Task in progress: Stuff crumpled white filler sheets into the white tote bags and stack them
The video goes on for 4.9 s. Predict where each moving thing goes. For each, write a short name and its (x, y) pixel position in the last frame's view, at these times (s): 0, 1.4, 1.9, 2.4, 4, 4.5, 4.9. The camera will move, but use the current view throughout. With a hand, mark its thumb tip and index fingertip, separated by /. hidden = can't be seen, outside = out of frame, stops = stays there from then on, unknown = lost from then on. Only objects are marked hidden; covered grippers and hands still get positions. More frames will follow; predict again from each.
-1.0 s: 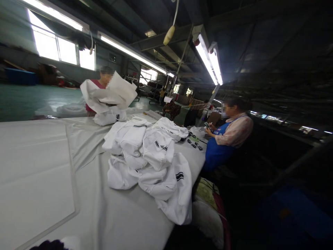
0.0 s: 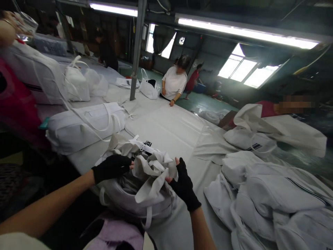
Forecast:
white tote bag: (138, 191) (131, 162) (131, 166) (135, 164) (133, 158) stops
crumpled white filler sheet: (146, 170) (126, 139) (126, 139) hidden (145, 167) (132, 155) (132, 155)
folded black strap with white lettering: (147, 144) (147, 144) (147, 144) (147, 144) (154, 144) (144, 176) (141, 173)
left hand: (126, 162)/(131, 158) (135, 143)/(137, 133) (117, 155)/(127, 150) (113, 167)/(123, 161) (137, 180)/(150, 170) (133, 155)/(141, 150) (129, 159)/(137, 157)
right hand: (168, 175)/(177, 158) (155, 151)/(162, 143) (148, 175)/(157, 165) (149, 187)/(158, 174) (150, 136)/(151, 130) (144, 173)/(147, 161) (143, 170)/(146, 161)

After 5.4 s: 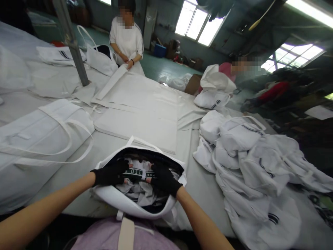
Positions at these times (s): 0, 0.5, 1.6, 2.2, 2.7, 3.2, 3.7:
white tote bag: (139, 186) (151, 184) (202, 174) (187, 158) (174, 148) hidden hidden
folded black strap with white lettering: (138, 173) (188, 172) (188, 172) (188, 172) hidden hidden hidden
left hand: (124, 178)/(131, 165) (132, 148)/(128, 147) (191, 153)/(186, 148) (179, 162)/(177, 150) (120, 140)/(119, 139) (109, 138)/(109, 137) (106, 123)/(105, 124)
right hand: (150, 178)/(151, 164) (190, 184)/(187, 192) unknown

